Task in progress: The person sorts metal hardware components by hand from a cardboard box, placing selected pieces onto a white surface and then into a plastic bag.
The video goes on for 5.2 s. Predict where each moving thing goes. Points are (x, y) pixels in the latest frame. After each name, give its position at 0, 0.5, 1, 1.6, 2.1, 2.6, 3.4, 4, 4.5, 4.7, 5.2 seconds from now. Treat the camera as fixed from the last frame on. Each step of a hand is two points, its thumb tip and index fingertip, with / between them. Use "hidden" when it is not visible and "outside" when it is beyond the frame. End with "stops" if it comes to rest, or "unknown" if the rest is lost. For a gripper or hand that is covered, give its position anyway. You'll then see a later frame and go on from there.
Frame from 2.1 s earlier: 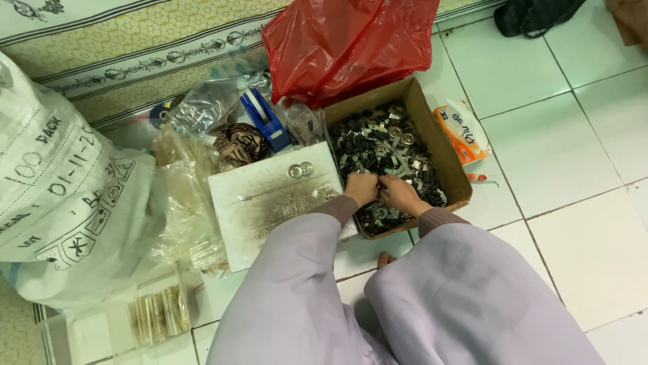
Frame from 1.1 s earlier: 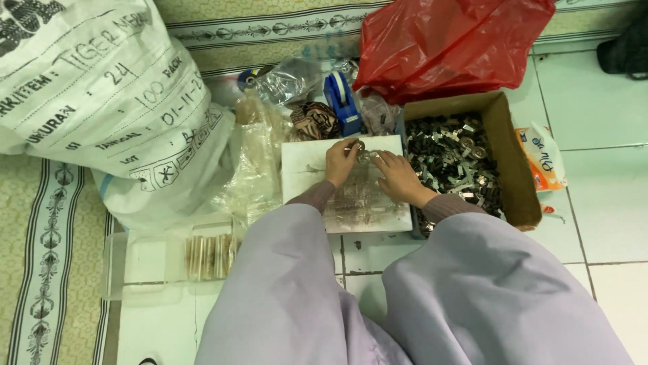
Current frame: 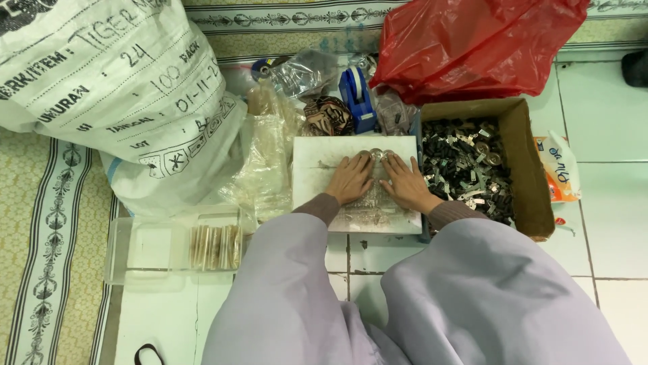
round silver metal disc: hidden hidden hidden hidden hidden hidden (440, 163) (383, 171) (383, 166) (381, 168) hidden
left hand: (374, 180)/(374, 160) (384, 179)/(384, 159) (439, 211)/(444, 194) (418, 222)/(416, 220) (426, 225)/(426, 219) (427, 225)/(423, 227) (445, 161)/(441, 155) (369, 183)/(371, 158) (376, 188)/(370, 164) (377, 194)/(374, 168) (374, 196)/(372, 169)
right hand: (378, 180)/(382, 160) (394, 162)/(400, 143) (454, 200)/(466, 182) (435, 229)/(442, 214) (433, 228)/(441, 215) (434, 229)/(438, 219) (445, 162)/(446, 162) (386, 172)/(388, 166) (388, 167)/(389, 158) (382, 173)/(384, 163) (373, 190)/(375, 170)

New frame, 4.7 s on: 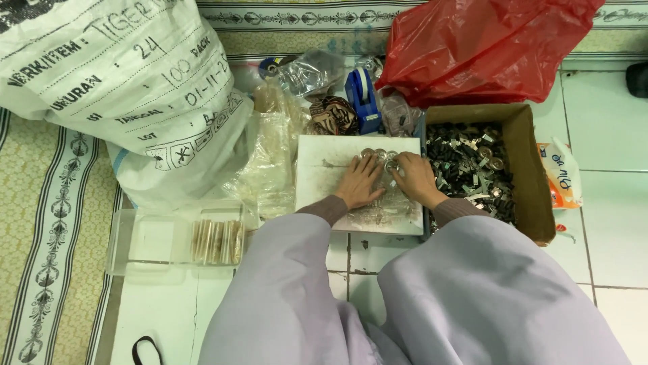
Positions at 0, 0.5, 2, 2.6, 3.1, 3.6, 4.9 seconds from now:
left hand: (386, 190)/(383, 164) (383, 192)/(382, 165) (422, 232)/(418, 235) (461, 191)/(453, 188) (433, 241)/(426, 234) (434, 213)/(447, 202) (434, 186)/(437, 181)
right hand: (392, 169)/(394, 159) (383, 185)/(384, 166) (451, 240)/(449, 231) (461, 193)/(457, 194) (444, 222)/(442, 220) (454, 213)/(454, 196) (453, 192)/(455, 181)

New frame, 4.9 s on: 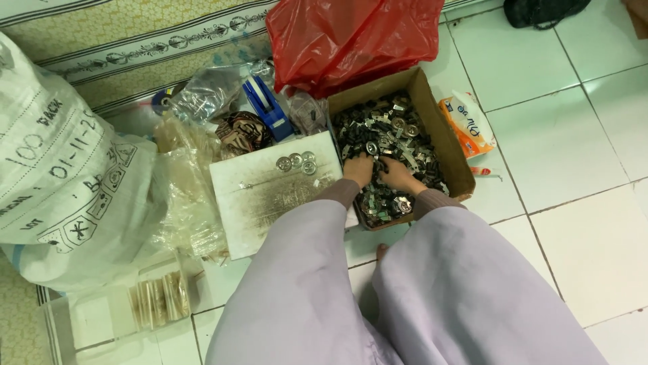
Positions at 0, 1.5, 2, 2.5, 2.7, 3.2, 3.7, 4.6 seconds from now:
round silver metal disc: hidden (380, 150) (315, 161) (303, 171) (301, 174) (305, 173) (298, 172) (298, 172)
left hand: (367, 168)/(368, 163) (378, 150)/(378, 145) (313, 163)/(315, 158) (306, 178)/(305, 166) (309, 183)/(301, 163) (312, 184)/(309, 165) (359, 164)/(361, 147) (379, 180)/(383, 175)
right hand: (379, 172)/(380, 159) (384, 147)/(384, 146) (324, 159)/(321, 157) (314, 173)/(311, 173) (315, 178)/(308, 175) (319, 177)/(308, 158) (389, 149)/(394, 131) (385, 192)/(386, 174)

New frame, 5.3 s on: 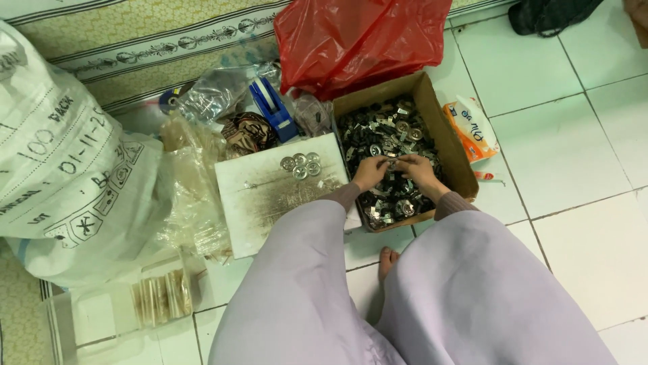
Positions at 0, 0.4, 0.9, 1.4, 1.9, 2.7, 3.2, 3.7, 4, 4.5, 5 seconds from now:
round silver metal disc: (392, 162) (388, 158) (383, 160) (330, 157) (284, 168) (282, 175) (280, 178) (278, 182) stops
left hand: (390, 164)/(390, 159) (384, 155)/(382, 150) (383, 157)/(380, 152) (329, 149)/(328, 145) (294, 168)/(289, 165) (290, 172)/(289, 162) (305, 189)/(305, 173) (318, 170)/(316, 155) (362, 165)/(363, 150) (377, 191)/(376, 179) (380, 183)/(380, 178)
right hand: (394, 161)/(397, 159) (393, 151)/(395, 149) (387, 159)/(389, 155) (334, 152)/(338, 151) (297, 167)/(301, 161) (323, 175)/(316, 161) (316, 193)/(306, 170) (331, 158)/(336, 136) (382, 155)/(387, 142) (384, 199)/(383, 182) (375, 191)/(376, 182)

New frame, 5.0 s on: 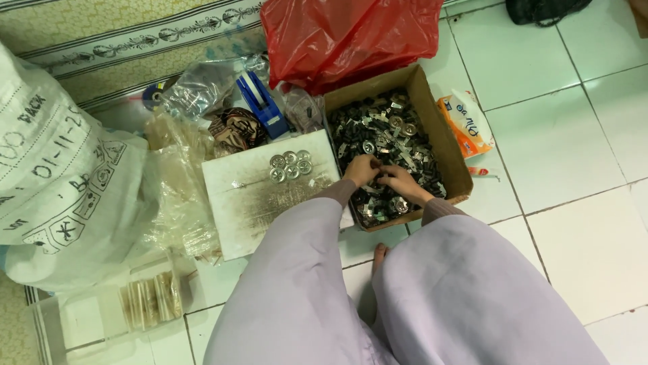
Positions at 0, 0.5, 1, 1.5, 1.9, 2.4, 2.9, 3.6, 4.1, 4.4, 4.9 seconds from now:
round silver metal disc: hidden (370, 151) (310, 158) (297, 179) (293, 177) stops
round silver metal disc: hidden hidden hidden hidden hidden hidden hidden hidden hidden (362, 140) (314, 151)
left hand: (379, 170)/(379, 165) (375, 154)/(374, 150) (315, 150)/(314, 149) (302, 175)/(295, 154) (308, 188)/(298, 161) (315, 176)/(306, 151) (366, 152)/(368, 130) (362, 167)/(372, 150) (367, 166)/(373, 152) (356, 147)/(358, 133) (301, 155)/(304, 154)
right hand: (374, 178)/(375, 169) (375, 150)/(376, 145) (322, 149)/(329, 150) (308, 173)/(317, 170) (310, 172)/(315, 164) (312, 149)/(316, 143) (372, 154)/(379, 134) (379, 185)/(373, 164) (371, 167)/(374, 147) (361, 144)/(361, 140) (314, 157)/(312, 155)

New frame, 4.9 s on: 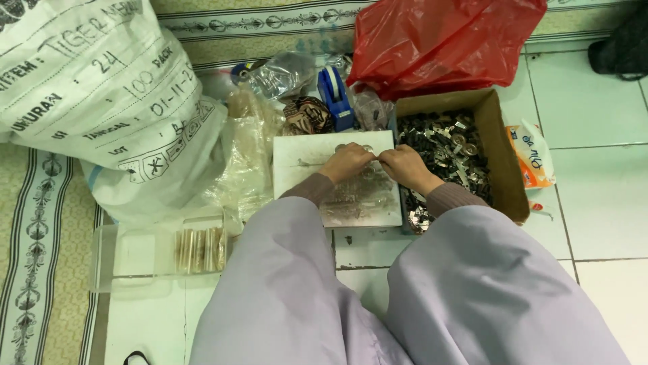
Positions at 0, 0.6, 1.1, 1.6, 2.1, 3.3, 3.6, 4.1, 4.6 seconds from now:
round silver metal disc: (376, 158) (361, 167) (360, 168) (359, 172) hidden (337, 175) stops
left hand: (368, 158)/(372, 158) (356, 175)/(357, 173) (355, 184)/(356, 171) (353, 172)/(356, 161) (361, 156)/(364, 143) (405, 204)/(410, 198) (414, 181)/(420, 169) (411, 219)/(426, 213) (421, 208)/(431, 192)
right hand: (381, 162)/(380, 160) (363, 174)/(359, 171) (369, 175)/(360, 161) (368, 177)/(360, 159) (420, 141)/(427, 129) (455, 211)/(456, 203) (484, 173)/(487, 169) (464, 201)/(467, 182) (444, 203)/(451, 180)

